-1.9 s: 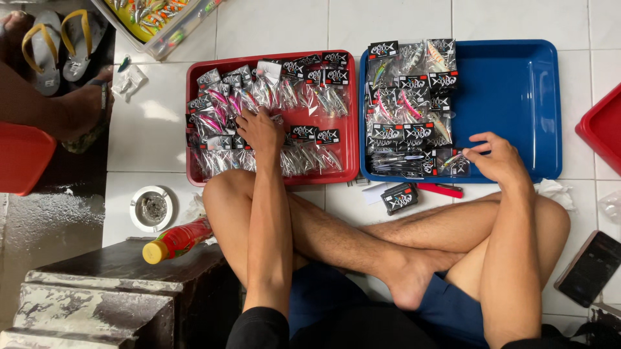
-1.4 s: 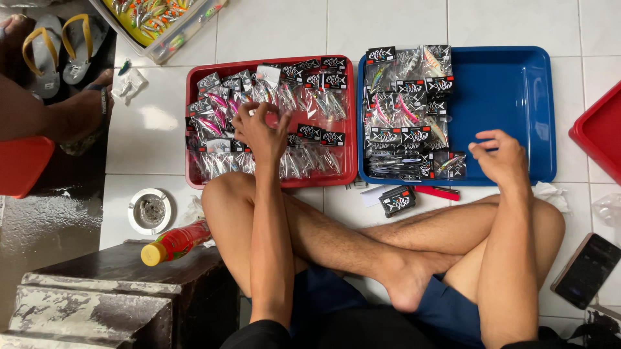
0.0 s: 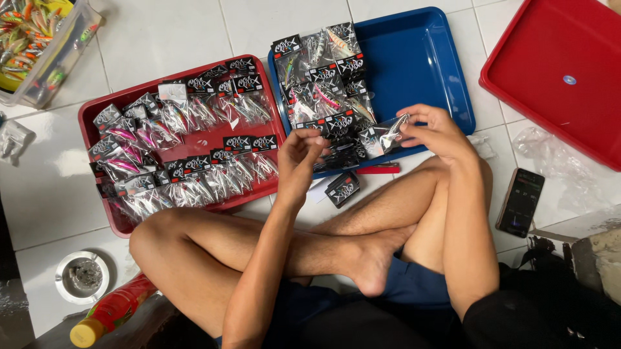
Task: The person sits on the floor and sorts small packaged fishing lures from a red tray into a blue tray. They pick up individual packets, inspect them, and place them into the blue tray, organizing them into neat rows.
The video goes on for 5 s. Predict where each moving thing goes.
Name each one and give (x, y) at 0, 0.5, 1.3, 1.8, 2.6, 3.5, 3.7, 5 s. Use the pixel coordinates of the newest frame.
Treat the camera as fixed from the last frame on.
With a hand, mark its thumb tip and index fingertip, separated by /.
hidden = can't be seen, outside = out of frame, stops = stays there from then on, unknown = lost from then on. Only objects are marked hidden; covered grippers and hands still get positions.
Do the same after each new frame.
clear lure packet with black header: (264, 156) (264, 156) (264, 156) (264, 156) (264, 156) (252, 155) (249, 153) (367, 108)
left hand: (322, 139)/(319, 132) (315, 137)/(313, 133) (260, 133)/(259, 125) (192, 151)/(183, 152) (267, 153)/(240, 126) (240, 155)/(235, 138) (235, 150)/(232, 138) (265, 133)/(258, 130)
right hand: (400, 126)/(398, 116) (394, 140)/(394, 124) (395, 124)/(397, 120) (395, 125)/(397, 120) (393, 124)/(395, 119) (401, 117)/(405, 111) (401, 117)/(404, 110) (367, 124)/(362, 114)

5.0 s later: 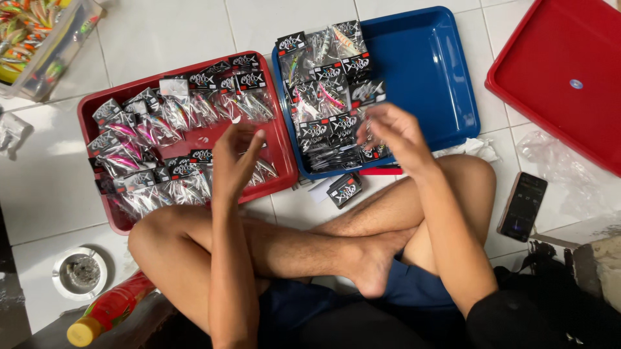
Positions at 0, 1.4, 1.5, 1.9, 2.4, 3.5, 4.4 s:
clear lure packet with black header: (370, 109) (375, 56) stops
clear lure packet with black header: (260, 165) (255, 151) (263, 150) (303, 139) (309, 148) (377, 53) (417, 41)
left hand: (265, 131)/(258, 128) (249, 145)/(235, 125) (253, 144)/(239, 124) (288, 139)/(274, 119) (292, 136)/(280, 115) (255, 159)/(233, 140) (260, 156)/(238, 137)
right hand: (369, 125)/(363, 114) (386, 57)/(389, 55) (398, 54)/(398, 49) (312, 170)/(302, 146) (322, 148)/(307, 137) (387, 58)/(388, 52) (421, 48)/(445, 37)

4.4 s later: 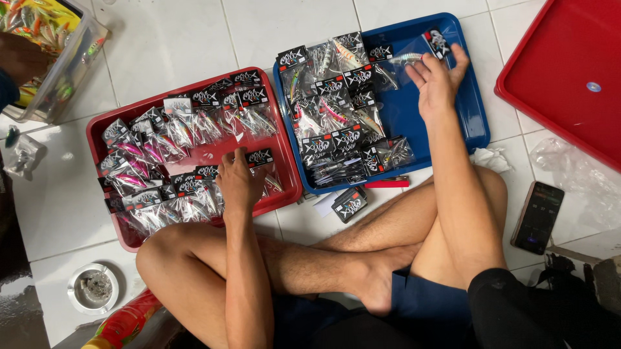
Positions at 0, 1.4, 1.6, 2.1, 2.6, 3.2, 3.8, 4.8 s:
clear lure packet with black header: (423, 51) (385, 67) (385, 67) (382, 64) (382, 62) (380, 67) (380, 67) hidden
clear lure packet with black header: (264, 171) (264, 171) (264, 171) (264, 171) (264, 171) (274, 170) (283, 178) (381, 64)
left hand: (266, 169)/(244, 152) (271, 169)/(251, 153) (271, 169)/(251, 154) (272, 169)/(251, 154) (269, 170)/(251, 155) (266, 173)/(257, 154) (278, 162)/(281, 157) (269, 171)/(248, 155)
right hand: (427, 57)/(452, 44) (396, 65)/(406, 64) (388, 71)/(401, 61) (379, 72)/(396, 62) (383, 76)/(395, 64) (394, 72)/(399, 65) (348, 124)/(341, 117) (389, 73)/(393, 66)

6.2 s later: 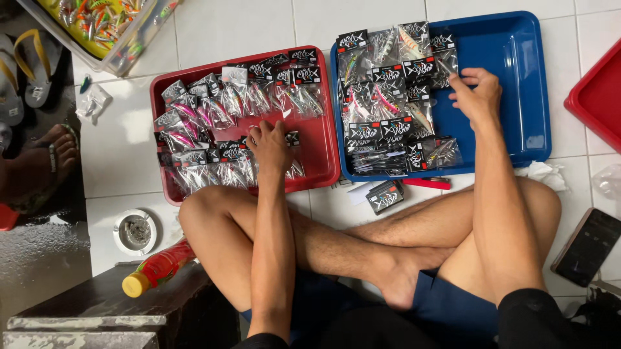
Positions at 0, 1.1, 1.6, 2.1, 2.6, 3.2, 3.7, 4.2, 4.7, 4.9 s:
clear lure packet with black header: (290, 154) (378, 120) (378, 138) (434, 74) (449, 56) (445, 58) (444, 58) (445, 63) (443, 58) (439, 57)
left hand: (287, 151)/(283, 134) (349, 147)/(340, 108) (351, 141)/(354, 120) (329, 126)/(321, 101) (307, 142)/(287, 127) (306, 141)/(287, 127) (288, 141)/(268, 131) (296, 170)/(280, 134) (280, 154)/(276, 136) (279, 149)/(281, 136)
right hand: (452, 74)/(463, 75) (374, 136)/(373, 124) (443, 159)/(372, 140) (435, 78)/(438, 69) (459, 52)/(471, 42) (448, 59)/(461, 54) (457, 59)/(462, 47) (479, 57)/(479, 53) (442, 73)/(458, 54) (448, 68)/(455, 53)

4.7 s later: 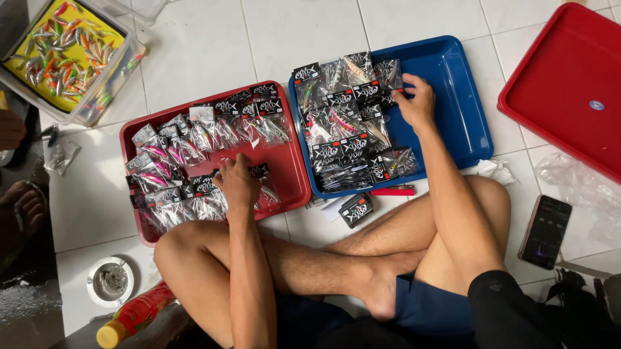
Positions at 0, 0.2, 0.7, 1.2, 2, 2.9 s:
clear lure packet with black header: (262, 184) (264, 183) (279, 171) (350, 116) (425, 67) (392, 78)
left hand: (253, 182)/(248, 166) (252, 178)/(252, 165) (268, 169)/(262, 144) (338, 177)/(337, 169) (270, 181)/(251, 163) (267, 179)/(249, 164)
right hand: (391, 93)/(402, 76) (395, 88)/(399, 75) (383, 88)/(379, 83) (348, 135)/(334, 118) (427, 69)/(434, 68) (400, 82)/(404, 70)

